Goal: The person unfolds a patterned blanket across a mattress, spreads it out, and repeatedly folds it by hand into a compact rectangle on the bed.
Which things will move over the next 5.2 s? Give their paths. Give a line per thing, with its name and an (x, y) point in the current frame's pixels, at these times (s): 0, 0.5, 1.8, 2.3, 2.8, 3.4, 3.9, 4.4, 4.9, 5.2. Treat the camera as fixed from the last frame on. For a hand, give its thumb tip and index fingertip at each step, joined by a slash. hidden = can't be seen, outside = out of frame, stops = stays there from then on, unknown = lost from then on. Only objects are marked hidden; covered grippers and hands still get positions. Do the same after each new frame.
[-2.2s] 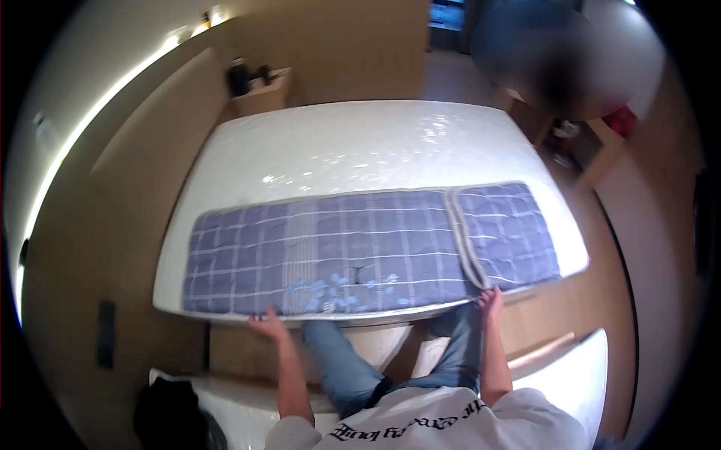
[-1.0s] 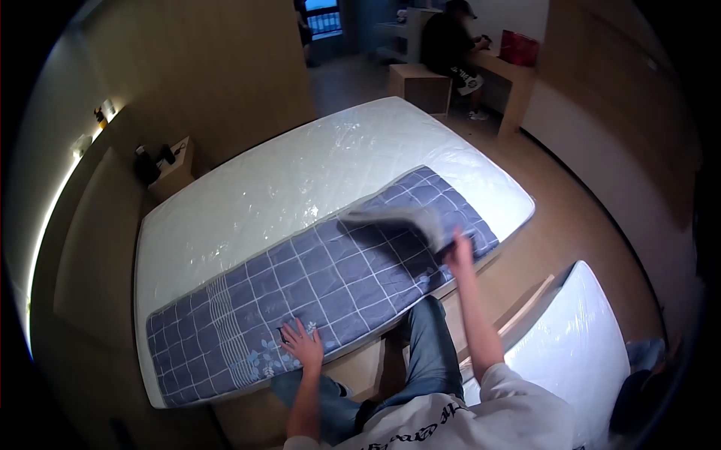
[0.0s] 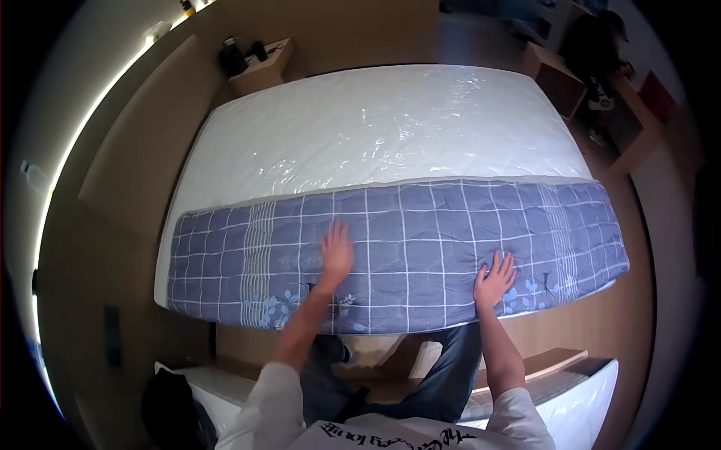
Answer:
blue-purple checked blanket: (400, 254) (381, 264) (385, 285) (386, 299) (335, 277) (253, 215) (366, 232) (359, 236) (368, 226) (353, 227)
left hand: (350, 243)/(345, 226) (351, 222)/(349, 212) (166, 331)/(174, 319) (206, 390)/(209, 380) (153, 215)/(157, 211) (70, 294)/(74, 276) (201, 328)/(206, 323) (138, 289)/(140, 288) (219, 339)/(230, 332) (178, 310)/(191, 300)
right hand: (486, 267)/(500, 253) (485, 264)/(497, 249) (568, 279)/(559, 277) (572, 403)/(572, 389) (607, 165)/(604, 158) unknown

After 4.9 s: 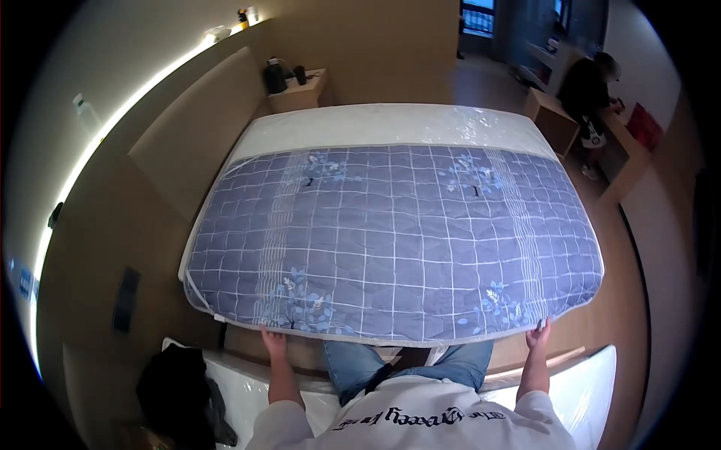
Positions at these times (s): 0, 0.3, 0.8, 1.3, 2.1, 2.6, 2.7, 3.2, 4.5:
blue-purple checked blanket: (397, 238) (391, 233) (399, 245) (397, 227) (397, 244) (402, 220) (401, 237) (410, 243) (438, 215)
left hand: (257, 325)/(266, 321) (225, 294)/(236, 288) (223, 320)/(222, 320) (210, 259)/(208, 258) (184, 260)/(188, 257) (247, 138)/(237, 141) (261, 144)/(255, 148) (327, 146)/(329, 137) (408, 213)/(412, 205)
right hand: (552, 316)/(541, 314) (574, 278)/(564, 274) (570, 317)/(568, 314) (587, 255)/(582, 251) (610, 228)/(605, 227) (552, 133)/(551, 135) (537, 137)/(536, 137) (501, 147)/(499, 141) (559, 209)/(556, 223)

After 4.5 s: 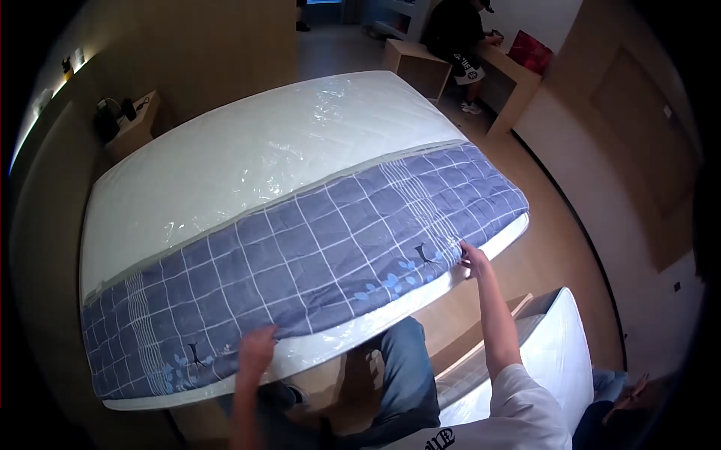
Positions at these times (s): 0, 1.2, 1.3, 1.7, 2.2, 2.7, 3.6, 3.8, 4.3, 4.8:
blue-purple checked blanket: (315, 264) (360, 257) (347, 258) (343, 266) (292, 271) (292, 271) (251, 283) (246, 288) (229, 295) (232, 295)
left hand: (274, 343)/(275, 330) (325, 178)/(318, 172) (324, 186)/(316, 180) (326, 187)/(318, 174) (299, 330)/(284, 309) (295, 367)/(273, 348) (133, 382)/(140, 376) (113, 380)/(117, 369) (113, 375)/(112, 370) (94, 380)/(95, 372)
right hand: (463, 240)/(462, 252) (509, 209)/(514, 212) (503, 218)/(507, 224) (507, 230)/(504, 232) (476, 278)/(465, 273) unknown

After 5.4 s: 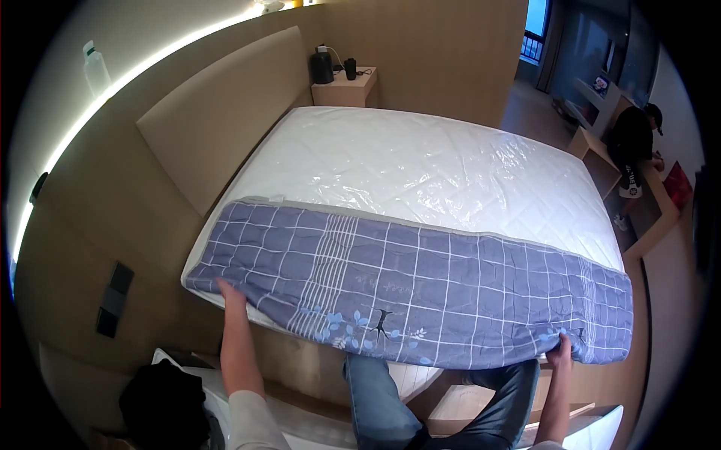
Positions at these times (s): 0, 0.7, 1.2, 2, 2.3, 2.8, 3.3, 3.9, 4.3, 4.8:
blue-purple checked blanket: (417, 288) (420, 292) (429, 292) (480, 292) (484, 298) stops
left hand: (218, 270)/(231, 266) (220, 294)/(225, 292) (214, 271)/(224, 274) (408, 372)/(409, 350) (337, 332)/(338, 327) (338, 332)/(338, 324) (334, 330)/(336, 322) (338, 331)/(338, 323) (322, 334)/(327, 322) (323, 340)/(331, 330)
right hand: (562, 331)/(555, 326) (556, 345)/(551, 343) (531, 339)/(540, 334) (483, 330)/(479, 325) (484, 328)/(487, 319) (478, 325)/(482, 327) (473, 327)/(480, 325) (476, 334)/(494, 319) (486, 313)/(494, 298) (478, 308)/(489, 295)

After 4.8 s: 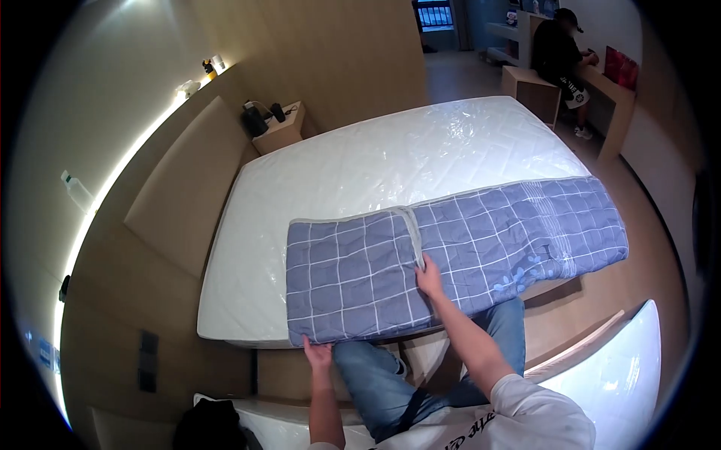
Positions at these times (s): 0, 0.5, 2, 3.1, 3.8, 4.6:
blue-purple checked blanket: (445, 259) (446, 260) (463, 255) (471, 256) (458, 254) (445, 259)
left hand: (304, 336)/(312, 328) (307, 331)/(310, 328) (278, 311)/(274, 311) (439, 301)/(424, 285) (439, 301)/(424, 286) (455, 275)/(450, 275)
right hand: (418, 267)/(425, 253) (424, 289)/(431, 281) (423, 312)/(438, 300) (616, 241)/(606, 244) (538, 268)/(535, 258) (532, 288)/(528, 294)

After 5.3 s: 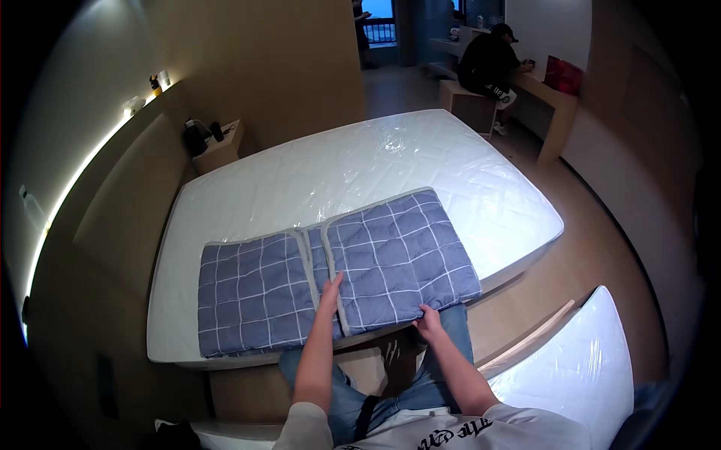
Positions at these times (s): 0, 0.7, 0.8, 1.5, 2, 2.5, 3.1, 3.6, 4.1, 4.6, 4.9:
blue-purple checked blanket: (336, 277) (325, 278) (324, 279) (320, 280) (319, 280) (324, 280) (325, 280) (328, 281) (334, 277) (341, 276) (341, 275)
left hand: (343, 278)/(340, 276) (316, 336)/(316, 335) (304, 345)/(299, 347) (285, 332)/(275, 330) (311, 331)/(310, 325) (316, 331)/(319, 328) (323, 336)/(332, 336) (345, 305)/(332, 302) (352, 277)/(344, 270) (357, 278)/(351, 272) (357, 267)/(343, 252)
right hand: (420, 304)/(415, 302) (421, 304)/(421, 303) (421, 304)/(420, 303) (420, 303)/(420, 302) (406, 301)/(410, 294) (406, 308)/(411, 303) (407, 307)/(410, 304) (466, 280)/(466, 284) (461, 277)/(450, 280) (469, 285)/(459, 281) (460, 285)/(463, 281)

